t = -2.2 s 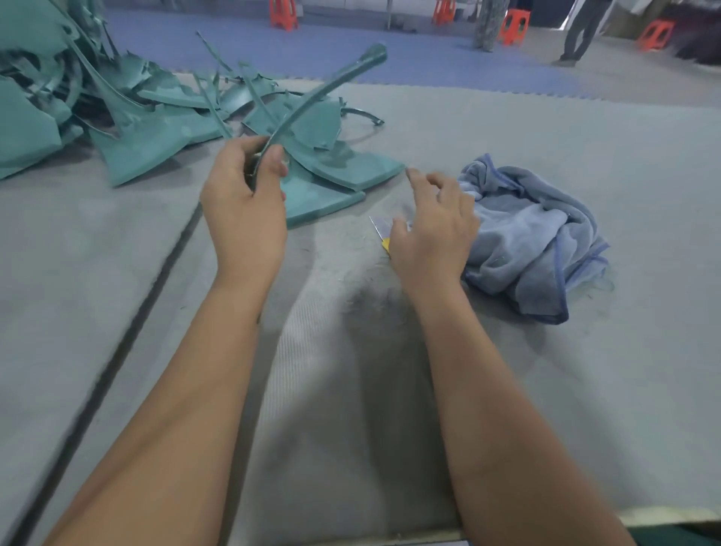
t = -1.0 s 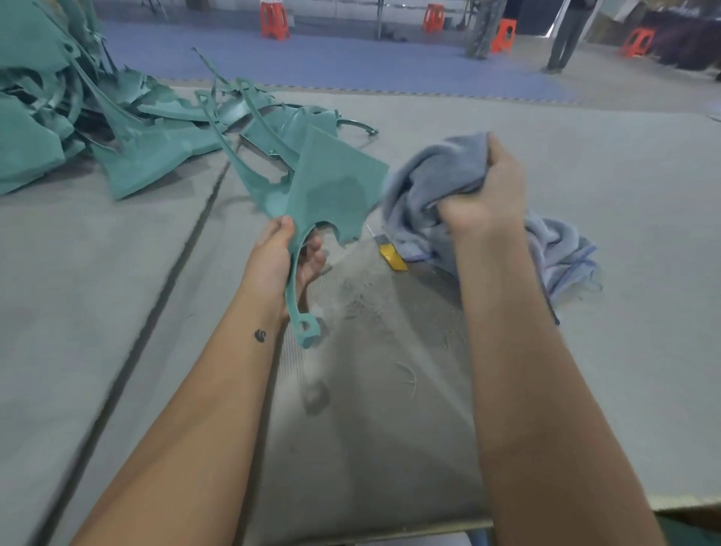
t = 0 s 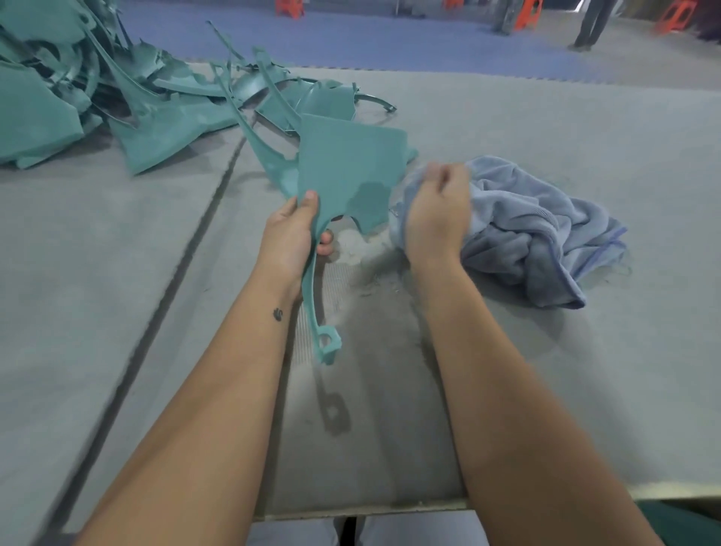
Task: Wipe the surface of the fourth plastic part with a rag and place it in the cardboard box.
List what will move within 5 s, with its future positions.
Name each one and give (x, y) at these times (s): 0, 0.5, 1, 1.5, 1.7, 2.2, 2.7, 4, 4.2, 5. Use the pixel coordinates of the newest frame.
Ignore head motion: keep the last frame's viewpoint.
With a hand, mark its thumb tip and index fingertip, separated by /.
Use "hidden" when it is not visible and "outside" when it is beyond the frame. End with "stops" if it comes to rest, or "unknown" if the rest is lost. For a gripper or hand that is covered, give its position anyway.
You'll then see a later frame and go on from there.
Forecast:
teal plastic part with long curved arm: (344, 175) (327, 158) (346, 153) (343, 150) (334, 149) (335, 167) (344, 187) (372, 207) (370, 202) (357, 207)
blue-grey rag: (513, 227) (512, 228) (518, 230) (519, 228) (518, 226) (508, 230) (514, 225) (528, 228) (532, 224) (515, 227)
left hand: (313, 192)/(329, 194) (301, 187)/(319, 193) (310, 180)/(330, 184) (309, 178)/(327, 177) (303, 179)/(322, 177) (303, 192)/(322, 199) (312, 203)/(325, 203) (336, 214)/(352, 216) (331, 211)/(346, 212) (336, 215)/(349, 215)
right hand: (441, 165)/(428, 180) (369, 202)/(350, 190) (367, 206)/(379, 193) (451, 166)/(434, 178) (412, 166)/(416, 180) (368, 216)/(365, 233) (409, 173)/(400, 193) (468, 171)/(449, 168) (522, 174)/(507, 164) (383, 166)/(400, 166)

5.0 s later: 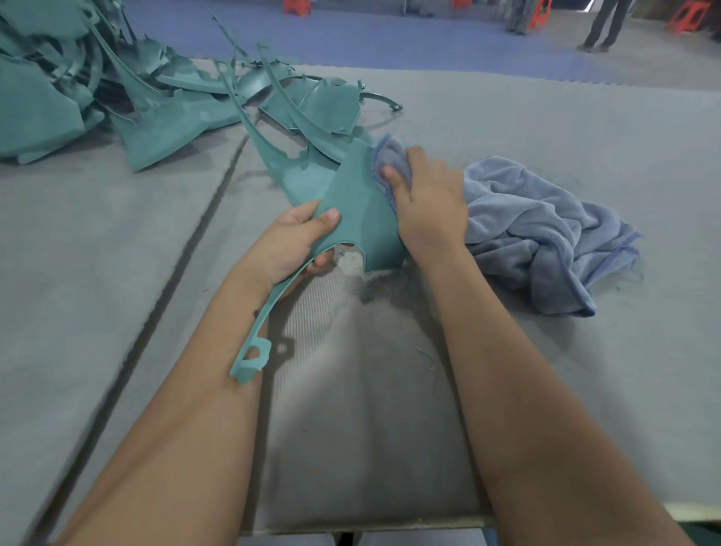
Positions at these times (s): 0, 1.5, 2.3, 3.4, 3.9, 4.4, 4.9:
teal plastic part with long curved arm: (360, 208) (318, 227) (261, 157) (233, 191) (279, 173) (310, 179) (295, 176)
left hand: (339, 215)/(352, 216) (308, 191)/(337, 210) (265, 189)/(279, 177) (271, 186)/(282, 184) (312, 185)/(331, 188) (335, 198)/(342, 201) (325, 196)/(327, 194)
right hand: (388, 166)/(405, 166) (337, 202)/(330, 168) (448, 178)/(430, 183) (353, 172)/(350, 164) (343, 204)/(348, 209) (378, 185)/(388, 193) (389, 191)/(388, 191)

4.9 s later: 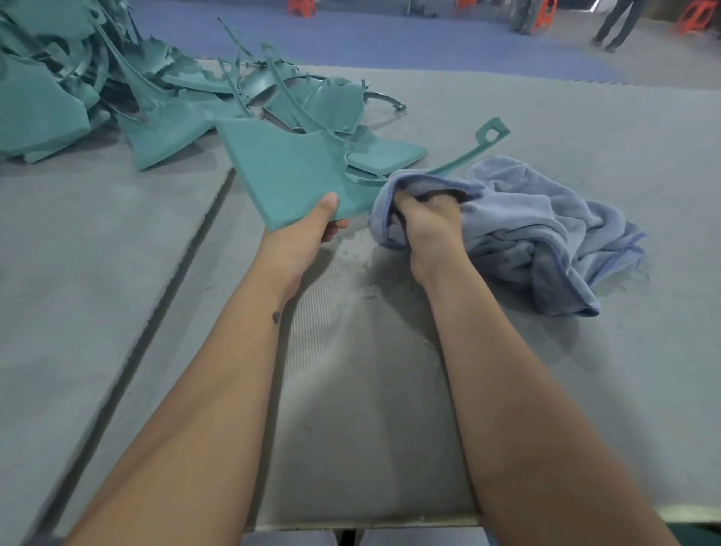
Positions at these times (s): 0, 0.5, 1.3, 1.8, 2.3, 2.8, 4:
teal plastic part with long curved arm: (299, 175) (322, 192) (336, 193) (326, 212) (331, 215) (321, 175) (304, 152)
blue-grey rag: (520, 231) (522, 230) (522, 229) (536, 230) (541, 227) (520, 228) (497, 227)
left hand: (329, 195)/(331, 193) (305, 190)/(304, 177) (337, 204)/(333, 184) (308, 216)/(302, 193) (318, 219)/(315, 196) (315, 190)/(318, 174) (279, 162)/(339, 168)
right hand: (392, 190)/(392, 190) (390, 190)/(389, 185) (394, 174)/(392, 191) (436, 173)/(432, 175) (481, 159)/(474, 157) (356, 194)/(356, 192) (296, 212)/(283, 203)

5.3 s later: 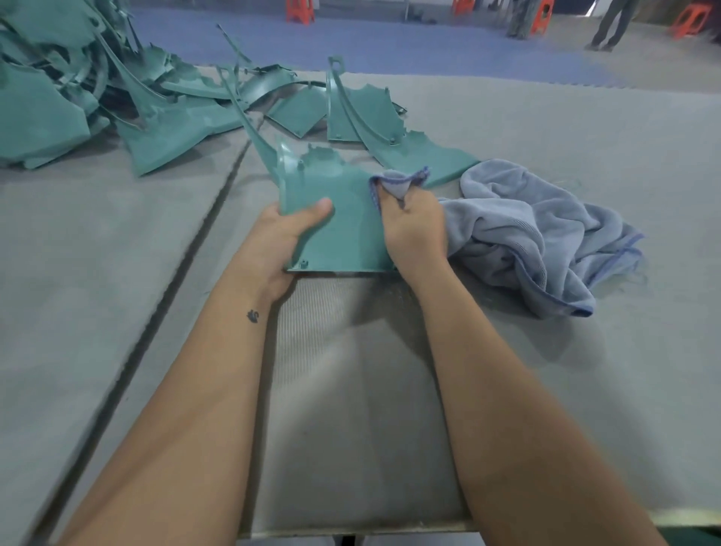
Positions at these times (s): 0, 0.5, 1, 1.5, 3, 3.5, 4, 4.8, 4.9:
teal plastic part with long curved arm: (341, 220) (313, 173) (335, 183) (310, 176) (192, 200) (252, 199) (306, 198) (658, 313) outside
blue-grey rag: (524, 233) (511, 234) (516, 235) (515, 236) (526, 232) (517, 262) stops
left hand: (325, 201)/(333, 195) (320, 199)/(313, 177) (335, 206)/(326, 183) (324, 196)/(321, 181) (284, 205)/(318, 198) unknown
right hand: (376, 184)/(379, 213) (350, 183)/(353, 184) (406, 165)/(383, 189) (356, 177)/(350, 196) (370, 185)/(360, 176) (389, 173)/(408, 178) (388, 185)/(375, 190) outside outside

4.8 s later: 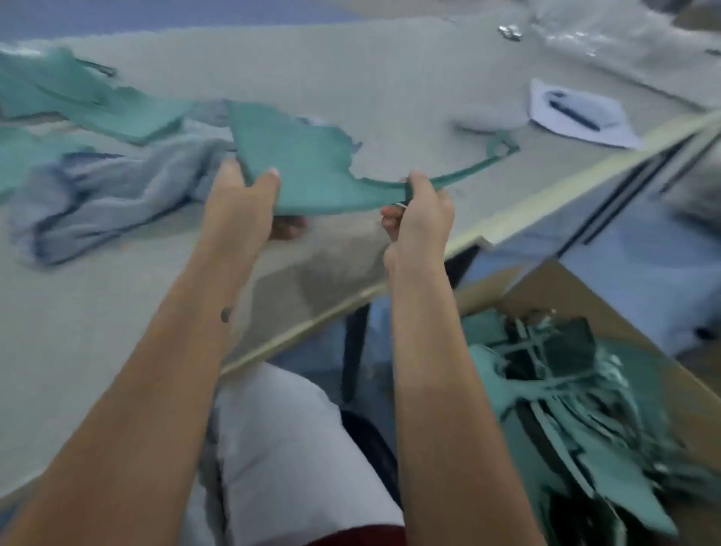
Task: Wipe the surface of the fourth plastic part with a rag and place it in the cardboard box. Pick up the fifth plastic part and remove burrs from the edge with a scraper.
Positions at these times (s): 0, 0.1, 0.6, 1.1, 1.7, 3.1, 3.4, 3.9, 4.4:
teal plastic part with long curved arm: (306, 169) (390, 167) (537, 364) (495, 384) hidden hidden hidden hidden hidden
blue-grey rag: (124, 189) (124, 189) (124, 189) (124, 189) (124, 189) (221, 141) (235, 142) stops
teal plastic part with long curved arm: (28, 155) (28, 155) (28, 155) (28, 155) (28, 155) (28, 155) (28, 155) (45, 207) (36, 196)
yellow-handled scraper: hidden hidden hidden hidden hidden (161, 165) (161, 169) (160, 174) (144, 171)
left hand: (268, 171)/(270, 163) (354, 166)/(352, 157) (505, 385)/(484, 330) (512, 349)/(519, 352) (164, 198)/(181, 180) (10, 203)/(15, 188) (42, 207)/(25, 182) outside (85, 212)/(30, 181)
right hand: (407, 177)/(404, 186) (485, 198)/(484, 205) (606, 416)/(603, 417) (556, 367)/(572, 353) (171, 159)/(148, 145) (228, 95)/(280, 84) (76, 156)/(68, 133) (174, 176)/(177, 156) (150, 159)/(174, 165)

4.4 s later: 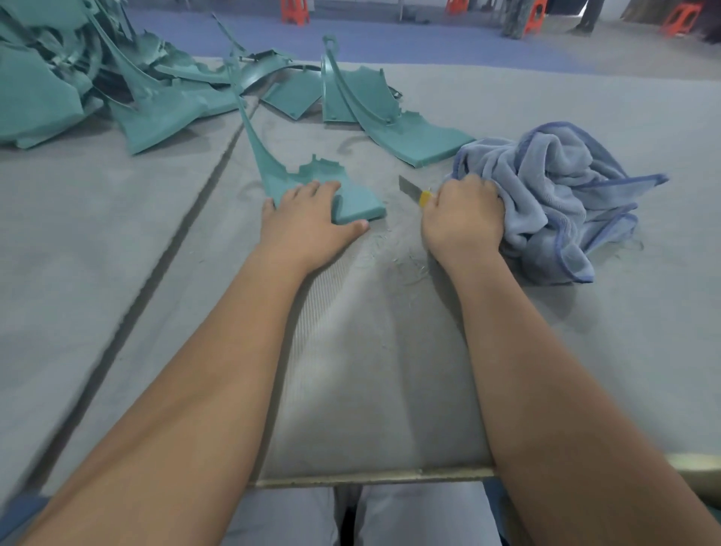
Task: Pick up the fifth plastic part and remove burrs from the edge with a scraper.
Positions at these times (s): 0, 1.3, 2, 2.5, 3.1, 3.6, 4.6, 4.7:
teal plastic part with long curved arm: (321, 188) (337, 192) (326, 134) (331, 137) (329, 138) (330, 138) (343, 143) (344, 143)
yellow-handled scraper: (422, 196) (414, 167) (360, 195) (340, 207) (365, 186) (344, 209) stops
left hand: (366, 219)/(336, 179) (318, 206)/(317, 194) (298, 158)/(316, 153) (303, 162)/(325, 164) (302, 166)/(320, 163) (302, 165)/(322, 164) (315, 174)/(326, 166) (316, 172)/(327, 165)
right hand: (437, 187)/(449, 197) (396, 172)/(401, 179) (359, 190)/(361, 202) (347, 199)/(350, 225) (373, 180)/(369, 202) (348, 199)/(352, 224) (348, 194)/(352, 221) (350, 192)/(353, 220)

